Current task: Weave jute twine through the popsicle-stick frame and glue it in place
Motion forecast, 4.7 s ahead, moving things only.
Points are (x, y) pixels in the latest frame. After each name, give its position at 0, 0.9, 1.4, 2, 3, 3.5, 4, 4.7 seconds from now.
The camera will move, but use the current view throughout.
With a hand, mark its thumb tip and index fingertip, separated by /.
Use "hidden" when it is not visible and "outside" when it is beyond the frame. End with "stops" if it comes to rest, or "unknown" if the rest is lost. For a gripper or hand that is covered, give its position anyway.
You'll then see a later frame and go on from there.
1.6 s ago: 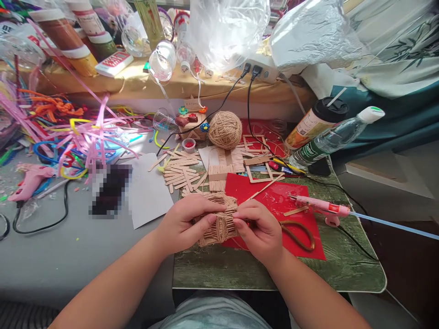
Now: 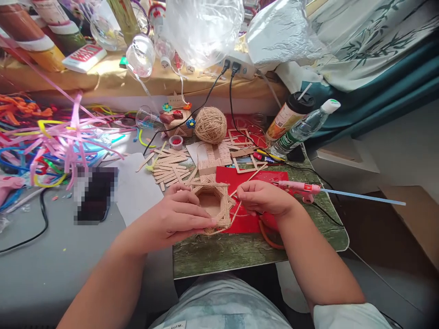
twine-woven popsicle-stick basket: (211, 207) (219, 219) (213, 219) (207, 211) (202, 210) (202, 212) (203, 211) (201, 208)
loose strand of jute twine: (232, 219) (236, 207) (225, 198) (210, 234) (208, 233) (207, 237) (210, 237) (205, 235)
left hand: (202, 231)/(219, 227) (211, 237)/(225, 239) (195, 229)/(211, 233) (189, 200)/(183, 198) (178, 202)/(183, 197) (176, 207)/(180, 206) (179, 216)/(180, 212) (175, 202)/(178, 203)
right hand: (236, 196)/(246, 202) (229, 201)/(237, 201) (228, 201)/(230, 205) (228, 218)/(228, 221) (231, 227)/(228, 229) (238, 238)/(235, 240) (241, 230)/(241, 236) (234, 243)/(233, 248)

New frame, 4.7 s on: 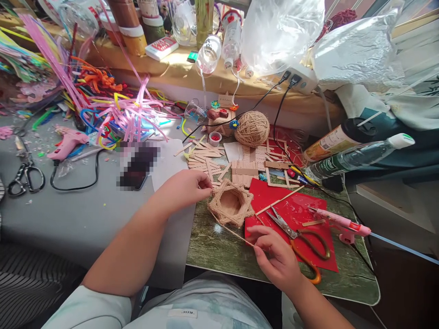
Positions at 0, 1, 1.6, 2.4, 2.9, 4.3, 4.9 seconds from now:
loose strand of jute twine: (230, 231) (231, 229) (229, 230) (239, 227) (248, 222) (226, 225) (239, 228)
left hand: (209, 192)/(210, 193) (209, 190)/(210, 194) (212, 187)/(212, 191) (221, 194)/(214, 196) stops
right hand: (256, 249)/(255, 253) (256, 241)/(256, 246) (252, 241)/(249, 244) (263, 232)/(261, 234) (263, 205)/(264, 209) (237, 239)/(231, 239) (258, 234)/(256, 238)

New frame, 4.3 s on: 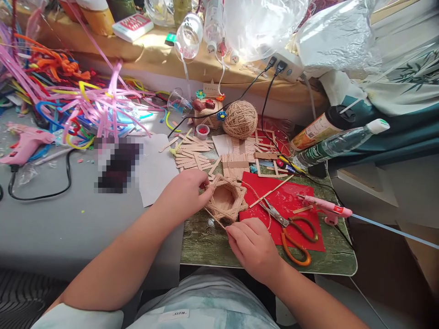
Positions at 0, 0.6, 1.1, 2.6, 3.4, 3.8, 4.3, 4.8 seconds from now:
twine-woven popsicle-stick basket: (225, 199) (226, 199) (226, 199) (221, 199) (208, 206) stops
loose strand of jute twine: (218, 221) (232, 222) (244, 213) (236, 205) (226, 209) (228, 195) (219, 181) (217, 181)
left hand: (212, 188)/(206, 192) (212, 189)/(207, 190) (214, 188)/(209, 191) (211, 182)/(214, 184) (212, 183)/(220, 177) (214, 185)/(219, 180) (216, 185)/(222, 185) (215, 185)/(221, 186)
right hand: (231, 234)/(224, 235) (250, 226)/(249, 230) (261, 199)/(258, 203) (230, 182)/(236, 183) (227, 184)/(226, 186) (229, 177)/(232, 180) (217, 179)/(220, 184) (217, 178)/(221, 182)

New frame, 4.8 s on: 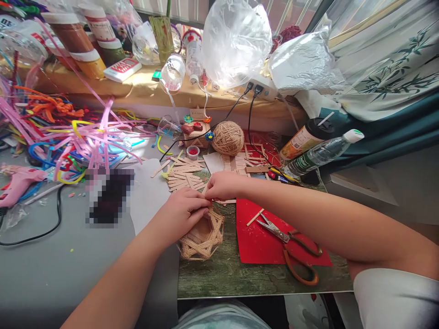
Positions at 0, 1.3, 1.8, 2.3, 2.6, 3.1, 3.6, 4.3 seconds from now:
twine-woven popsicle-stick basket: (202, 233) (204, 237) (204, 235) (204, 234) (204, 235) (203, 243) (216, 221) (220, 234)
loose strand of jute twine: (209, 203) hidden (199, 193) hidden hidden hidden hidden hidden
left hand: (207, 208)/(214, 208) (204, 212)/(215, 209) (207, 212)/(214, 209) (204, 212)/(215, 208) (205, 211)/(216, 207) (213, 220)/(220, 224) (232, 256)/(229, 263) (225, 274)/(218, 285)
right hand: (209, 200)/(213, 203) (205, 198)/(198, 197) (202, 200)/(195, 196) (200, 200)/(193, 199) (198, 199)/(190, 197) (209, 199)/(202, 196) (231, 219)/(220, 214) (232, 257)/(227, 248)

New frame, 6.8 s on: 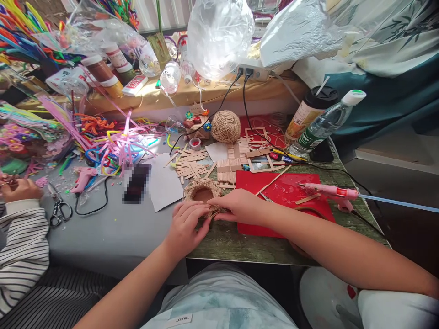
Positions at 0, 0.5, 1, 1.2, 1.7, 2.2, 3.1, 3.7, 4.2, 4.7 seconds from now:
twine-woven popsicle-stick basket: (202, 198) (201, 197) (201, 193) (201, 193) (201, 192) (202, 192) stops
loose strand of jute twine: (213, 213) (210, 212) (209, 210) (211, 211) (214, 211) (217, 205) (222, 202) (224, 198) (225, 196) (222, 200)
left hand: (207, 218)/(210, 213) (205, 217)/(208, 216) (207, 216)/(209, 211) (206, 216)/(209, 214) (205, 215)/(209, 216) (206, 214)/(209, 216) (210, 211)/(212, 213) stops
right hand: (216, 218)/(209, 206) (215, 213)/(220, 215) (215, 209)/(217, 215) (214, 210)/(217, 216) (218, 212)/(221, 212) (220, 205)/(219, 200) (225, 203)/(219, 187) (224, 197)/(217, 186) (225, 204)/(220, 187) (224, 200)/(219, 187)

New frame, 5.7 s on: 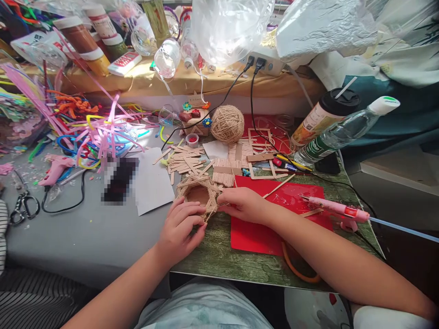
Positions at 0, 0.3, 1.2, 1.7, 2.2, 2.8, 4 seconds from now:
twine-woven popsicle-stick basket: (198, 197) (197, 198) (198, 198) (197, 198) (198, 197) (198, 194) (184, 219)
loose strand of jute twine: (214, 211) (214, 212) (211, 215) (213, 216) (212, 213) (213, 206) (227, 217)
left hand: (201, 224)/(204, 226) (202, 223)/(205, 225) (201, 223)/(200, 229) (199, 223)/(198, 230) (198, 220)/(201, 221) (201, 214)/(208, 207) (143, 225)/(155, 207)
right hand: (219, 209)/(220, 210) (221, 210)/(222, 210) (218, 210)/(218, 207) (222, 215)/(231, 213) (222, 206)/(231, 209) (221, 199)/(231, 200) (223, 185)/(219, 190)

